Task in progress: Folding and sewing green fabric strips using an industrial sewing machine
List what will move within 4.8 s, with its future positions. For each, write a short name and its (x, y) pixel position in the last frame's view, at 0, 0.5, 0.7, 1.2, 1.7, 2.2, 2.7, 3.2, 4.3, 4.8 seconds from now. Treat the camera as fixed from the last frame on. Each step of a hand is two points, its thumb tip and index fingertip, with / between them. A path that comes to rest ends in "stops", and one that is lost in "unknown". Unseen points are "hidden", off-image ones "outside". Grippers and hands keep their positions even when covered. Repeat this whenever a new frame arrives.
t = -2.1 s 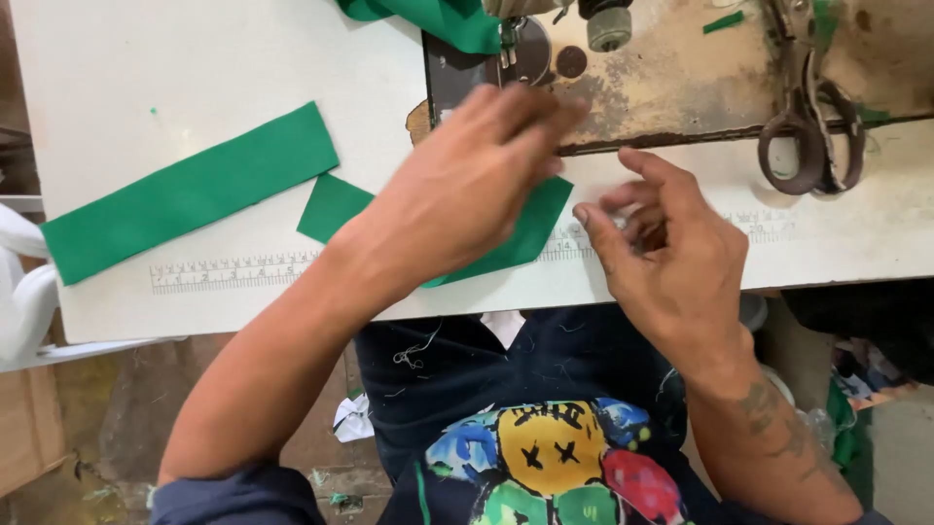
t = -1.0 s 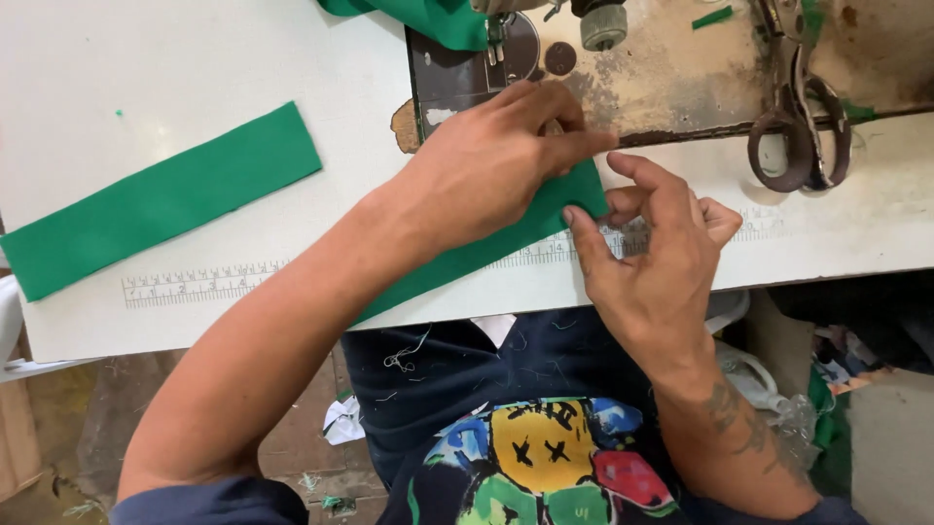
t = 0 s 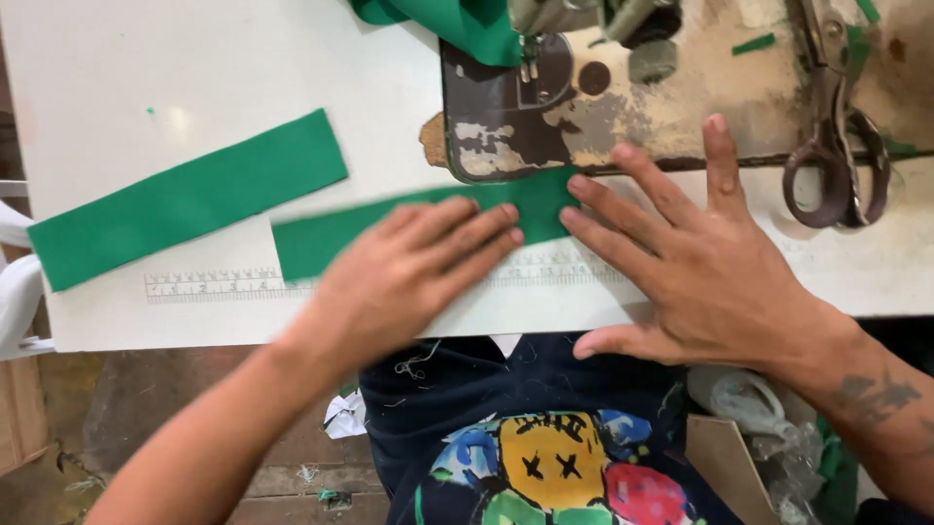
green fabric strip: (423, 216) (421, 115) (423, 112) (423, 109) (421, 118) (422, 116) (419, 121) (418, 119) (403, 104) (399, 81)
left hand: (446, 268)/(521, 235) (488, 162)/(517, 132) (492, 159)/(516, 133) (494, 150)/(510, 127) (491, 148)/(516, 110) (493, 123)/(513, 91) (487, 134)/(526, 98) (471, 130)/(526, 96) (471, 113)/(521, 74) (461, 101)/(508, 44)
right hand: (575, 365)/(553, 206) (560, 261)/(528, 136) (558, 260)/(530, 132) (553, 268)/(529, 127) (561, 264)/(527, 134) (564, 243)/(534, 112) (562, 276)/(529, 153) outside outside outside

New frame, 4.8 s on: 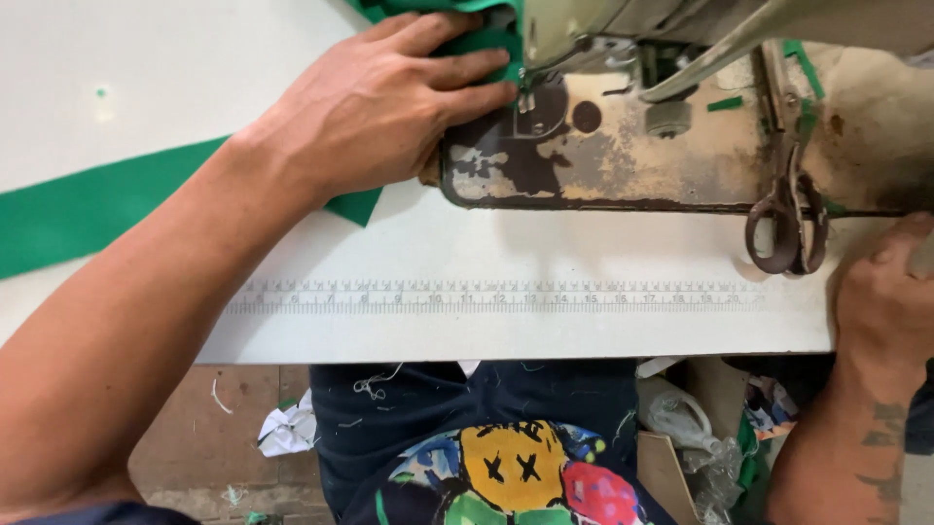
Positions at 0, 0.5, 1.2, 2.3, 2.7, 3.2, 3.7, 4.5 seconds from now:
green fabric strip: (394, 102) (391, 78) hidden hidden hidden hidden hidden hidden
green fabric strip: (135, 201) (119, 207) (155, 172) (474, 271) (495, 258) (485, 259) (482, 253) (459, 240)
left hand: (460, 130)/(513, 82) (251, 164)/(206, 169) (87, 127)/(114, 137) (595, 227)/(649, 204) (607, 213)/(622, 224) (580, 202)/(601, 223) (575, 238)/(603, 221) (528, 261)/(563, 247)
right hand: (898, 254)/(932, 217) (526, 252)/(531, 212) (237, 291)/(216, 155) (603, 277)/(669, 236) (604, 271)/(652, 242) (589, 288)/(608, 267) (570, 366)/(598, 273) (594, 380)/(589, 259)

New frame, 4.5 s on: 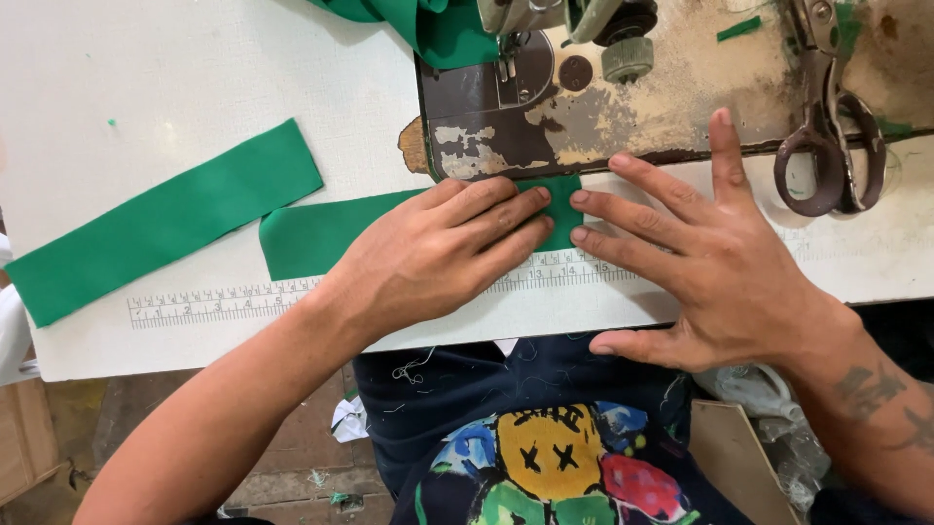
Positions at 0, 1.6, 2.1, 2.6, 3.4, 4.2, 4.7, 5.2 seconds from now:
green fabric strip: (420, 226) (389, 128) (383, 122) (382, 120) (379, 112) (364, 93) (348, 25) (386, 62)
green fabric strip: (169, 222) (169, 222) (169, 222) (169, 222) (169, 222) (169, 222) (158, 220) (35, 173)
left hand: (512, 237)/(543, 219) (457, 120)/(486, 107) (451, 122)/(486, 103) (453, 119)/(489, 99) (453, 127)/(490, 88) (432, 95)/(476, 43) (237, 184)/(211, 196) outside
right hand: (590, 352)/(568, 229) (540, 241)/(520, 127) (682, 186)/(708, 74) (772, 126)/(793, 65) (513, 180)/(497, 103) unknown

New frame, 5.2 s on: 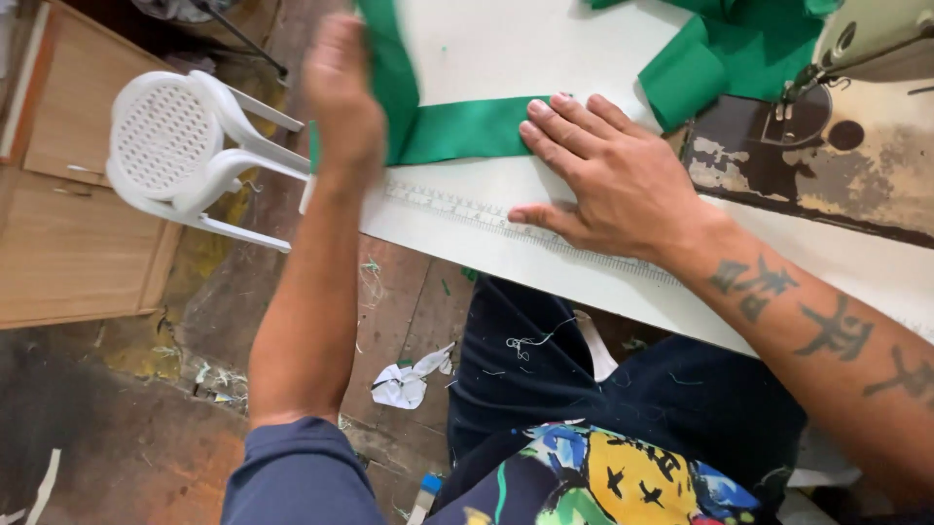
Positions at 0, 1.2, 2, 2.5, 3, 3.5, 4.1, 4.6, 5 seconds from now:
green fabric strip: (382, 70) (641, 247) (633, 240) (634, 232) (631, 226) (630, 225) (639, 135) stops
left hand: (351, 27)/(372, 16) (789, 249)/(818, 254) (761, 241)/(757, 247) (747, 274)/(771, 264) (746, 266)/(770, 257) (737, 275)/(771, 266) (734, 140)/(770, 133) (714, 162)/(769, 132) (742, 153)/(775, 145)
right hand: (513, 223)/(521, 121) (786, 295)/(893, 269) (747, 329)/(792, 293) (753, 396)/(783, 273) (750, 397)/(776, 270) (754, 390)/(773, 271) (775, 257)/(773, 159) (764, 260)/(771, 159) (758, 271)/(770, 166)

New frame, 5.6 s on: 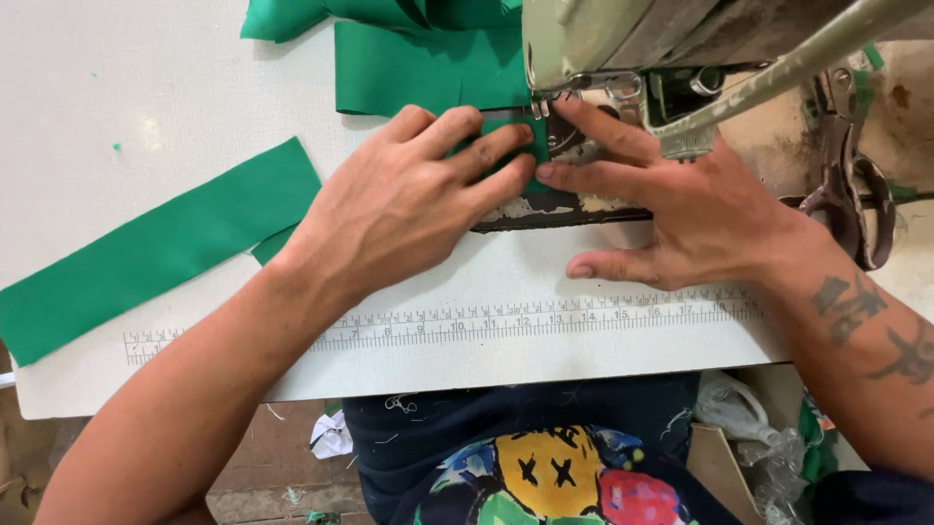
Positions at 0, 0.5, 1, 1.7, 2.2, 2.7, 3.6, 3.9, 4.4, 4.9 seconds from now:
green fabric strip: (397, 190) (394, 183) (390, 186) (391, 163) (390, 144) (424, 64) stops
green fabric strip: (163, 249) (163, 249) (163, 249) (163, 249) (163, 249) (155, 246) (162, 232) (55, 186) (438, 273) (437, 270)
left hand: (487, 178)/(516, 164) (482, 165)/(516, 152) (485, 165)/(516, 146) (483, 164)/(525, 141) (472, 158)/(522, 118) (252, 221)/(204, 227) (144, 211)/(166, 246) outside (521, 323)/(519, 286) (585, 256)/(591, 251)
right hand: (576, 275)/(545, 171) (694, 208)/(702, 126) (735, 193)/(752, 162) (749, 207)/(776, 134) unknown

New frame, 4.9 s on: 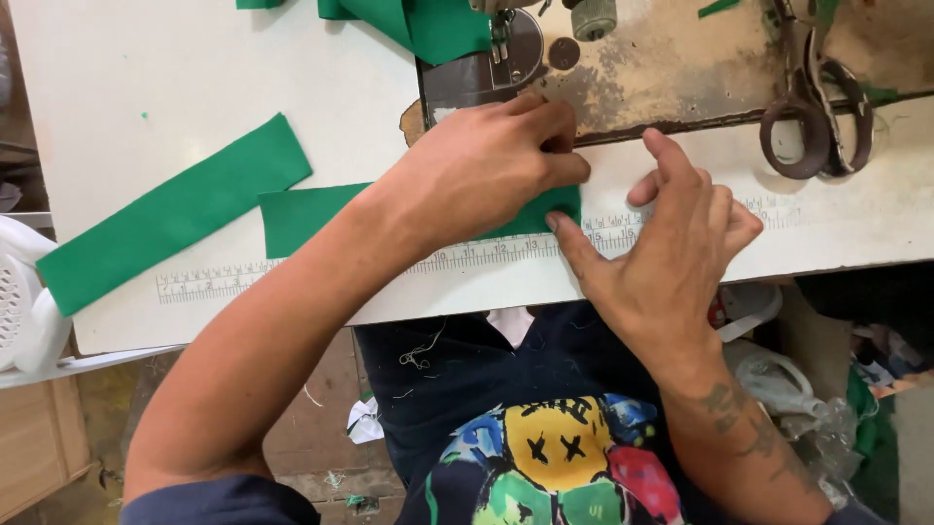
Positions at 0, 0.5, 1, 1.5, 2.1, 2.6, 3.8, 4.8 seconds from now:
green fabric strip: (420, 211) (416, 215) (407, 216) (405, 212) (399, 211) (383, 176) (379, 141) (373, 125)
left hand: (551, 182)/(556, 176) (549, 160)/(546, 166) (524, 142)/(548, 161) (527, 170)/(542, 152) (494, 220)/(525, 195) (456, 187)/(506, 145) (463, 138)/(497, 95) (458, 105)/(477, 70)
right hand: (555, 218)/(653, 139) (542, 234)/(558, 205) (541, 287)/(553, 196) (540, 319)/(537, 201) (559, 337)/(529, 193) (549, 283)/(509, 154) (550, 243)/(502, 121) (549, 213)/(504, 96)

